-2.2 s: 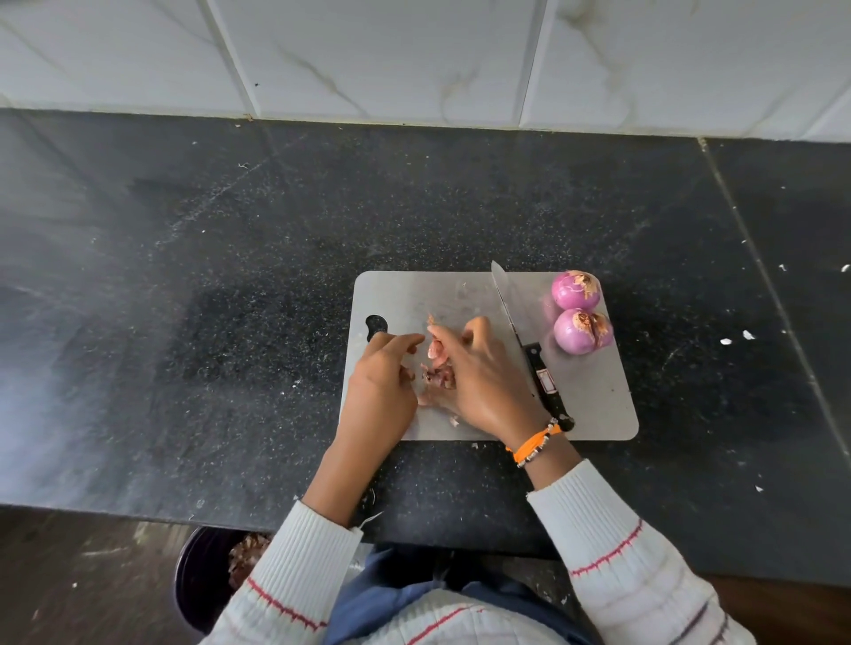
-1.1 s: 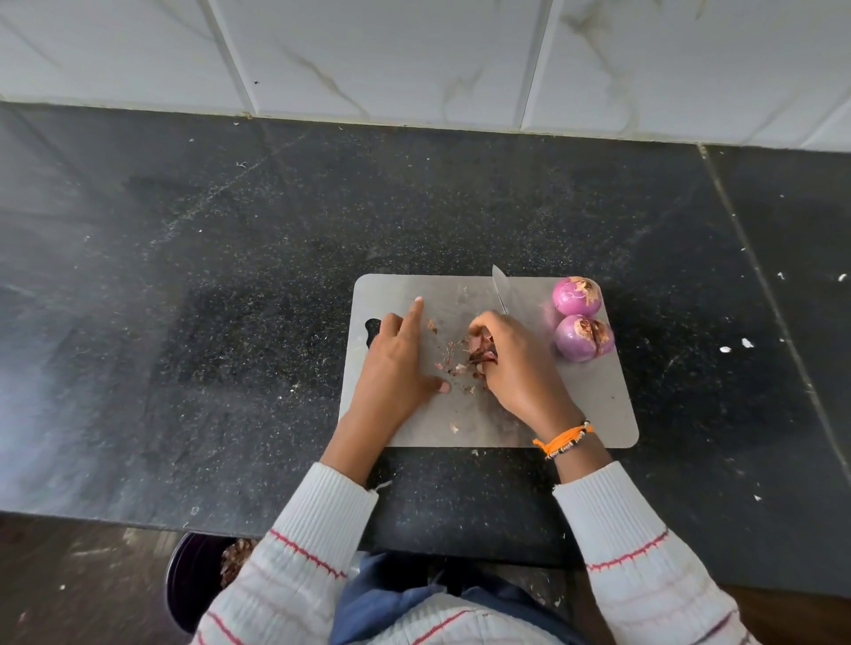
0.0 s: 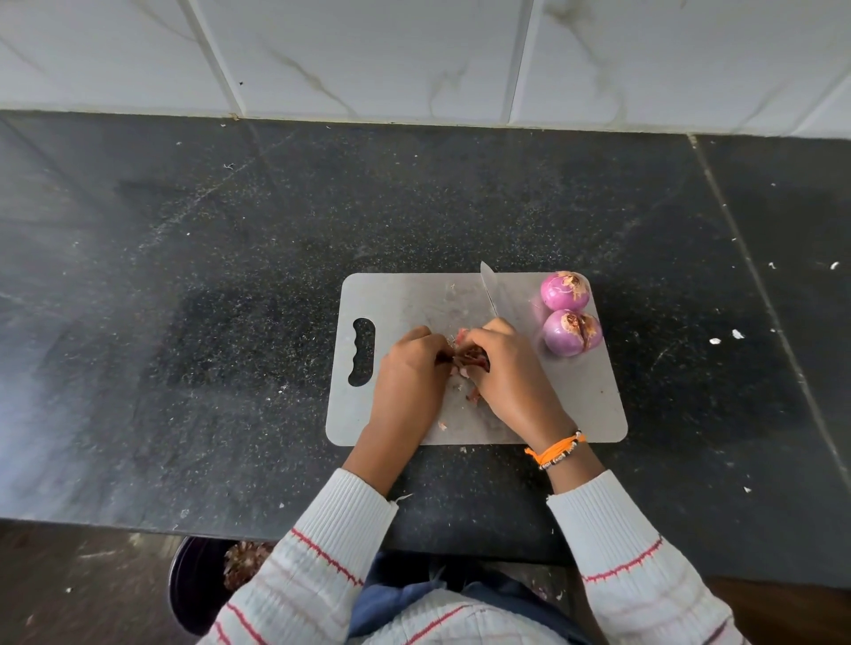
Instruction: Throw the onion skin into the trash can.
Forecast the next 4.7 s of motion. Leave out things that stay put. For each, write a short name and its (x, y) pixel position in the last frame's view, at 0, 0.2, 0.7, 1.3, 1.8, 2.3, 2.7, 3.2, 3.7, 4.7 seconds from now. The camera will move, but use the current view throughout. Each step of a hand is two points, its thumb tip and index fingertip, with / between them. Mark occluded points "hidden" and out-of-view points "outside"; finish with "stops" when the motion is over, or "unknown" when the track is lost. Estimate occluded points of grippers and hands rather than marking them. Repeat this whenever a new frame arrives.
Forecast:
bunch of reddish onion skins: (467, 358) (466, 359) (442, 357) (201, 544) (193, 587) (262, 563) (251, 566) stops
left hand: (441, 366)/(450, 358) (437, 363)/(449, 360) (399, 375)/(402, 369) (123, 624)/(113, 629) outside (217, 597)/(218, 589) (187, 600)/(179, 611) (63, 631)/(72, 620) (217, 496)/(229, 496) (416, 403)/(407, 358)
right hand: (473, 362)/(455, 348) (476, 356)/(457, 347) (430, 368)/(426, 361) (124, 609)/(109, 609) (132, 630)/(124, 623) (225, 576)/(220, 573) (196, 586)/(192, 584) (66, 619)/(40, 632) (275, 489)/(248, 499) (492, 404)/(513, 353)

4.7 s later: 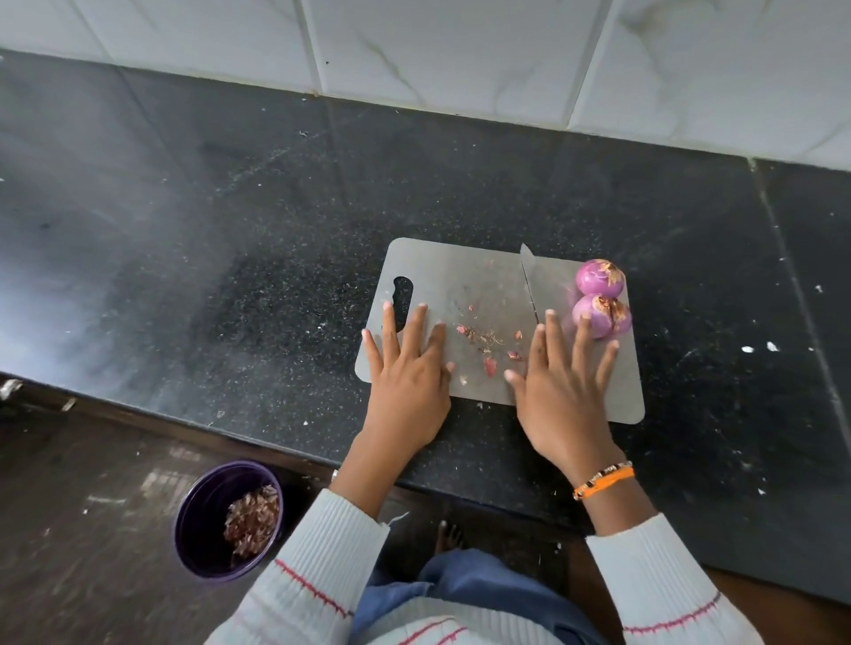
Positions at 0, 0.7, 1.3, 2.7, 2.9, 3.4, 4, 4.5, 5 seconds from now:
small onion skin scraps: (488, 348) (483, 351) (482, 364) (479, 343) hidden hidden hidden hidden (449, 354)
left hand: (442, 355)/(440, 314) (459, 342)/(478, 309) (437, 331)/(451, 308) (447, 353)/(435, 368) (440, 344)/(439, 350) (439, 343)/(442, 347) (437, 348)/(442, 350) (434, 340)/(441, 345) (427, 358)/(438, 358)
right hand: (514, 370)/(541, 328) (493, 359)/(495, 311) (472, 421)/(449, 377) (490, 342)/(489, 313) (494, 389)/(467, 342) (497, 379)/(486, 372) (493, 353)/(481, 357) (487, 368)/(482, 365) (451, 351)/(449, 345)

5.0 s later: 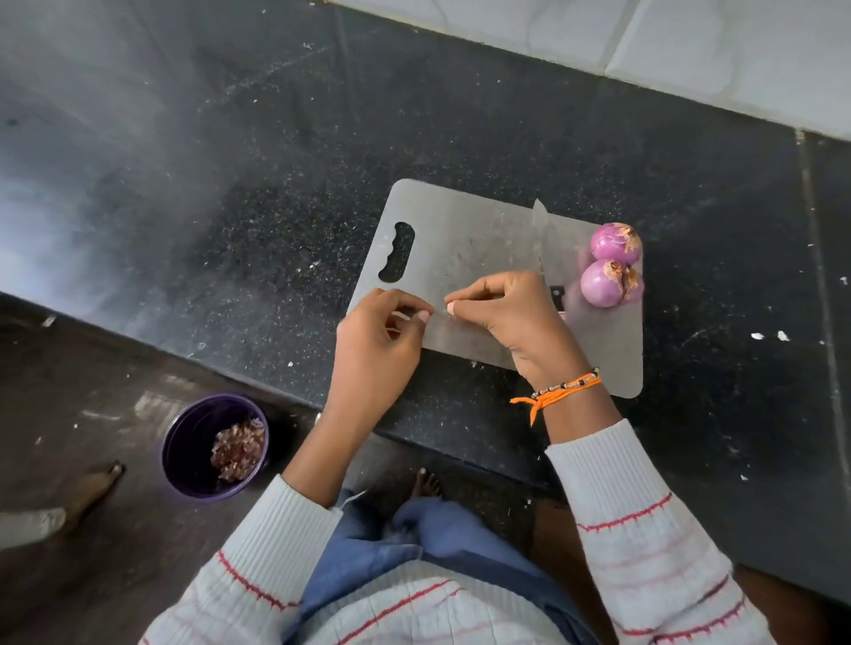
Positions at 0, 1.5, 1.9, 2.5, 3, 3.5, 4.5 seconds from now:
small onion skin scraps: (445, 310) (198, 453) hidden hidden hidden hidden hidden
left hand: (421, 311)/(432, 313) (180, 496)/(178, 483) (180, 485)/(184, 471) (120, 452)/(120, 439) (152, 360)/(168, 350) (461, 312)/(483, 311) (604, 246)/(641, 236)
right hand: (448, 307)/(445, 300) (198, 449)/(196, 450) (214, 436)/(202, 443) (138, 431)/(124, 433) (177, 355)/(164, 348) (503, 309)/(487, 302) (591, 281)/(632, 261)

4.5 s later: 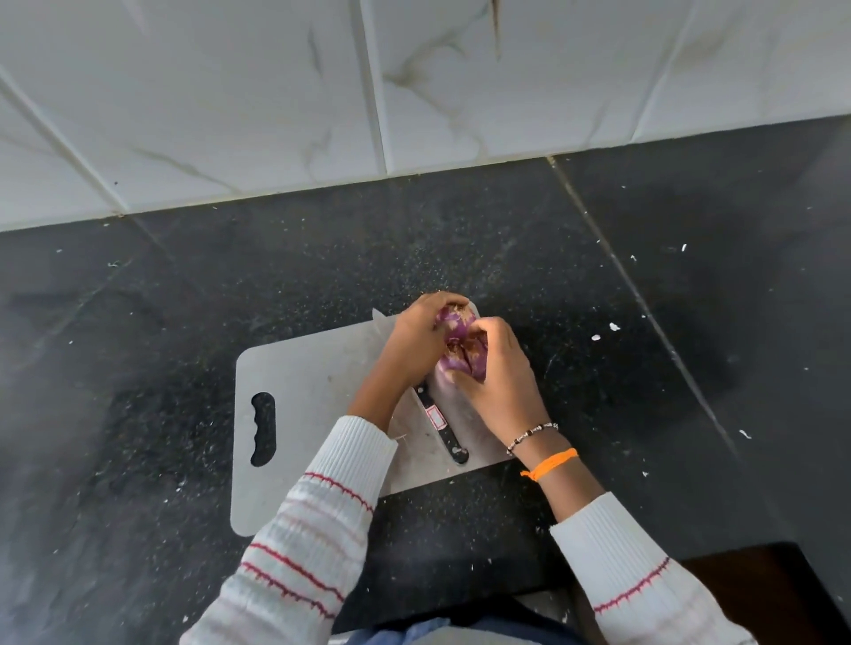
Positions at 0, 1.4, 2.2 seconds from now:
round peeled red onion: (456, 321) (331, 400) (330, 388)
split peeled red onion: (464, 358) (386, 379) (386, 377)
left hand: (442, 326)/(466, 304) (362, 417)/(322, 370) (339, 409)/(323, 363)
right hand: (442, 366)/(465, 333) (377, 412)/(397, 340) (417, 402)/(425, 379)

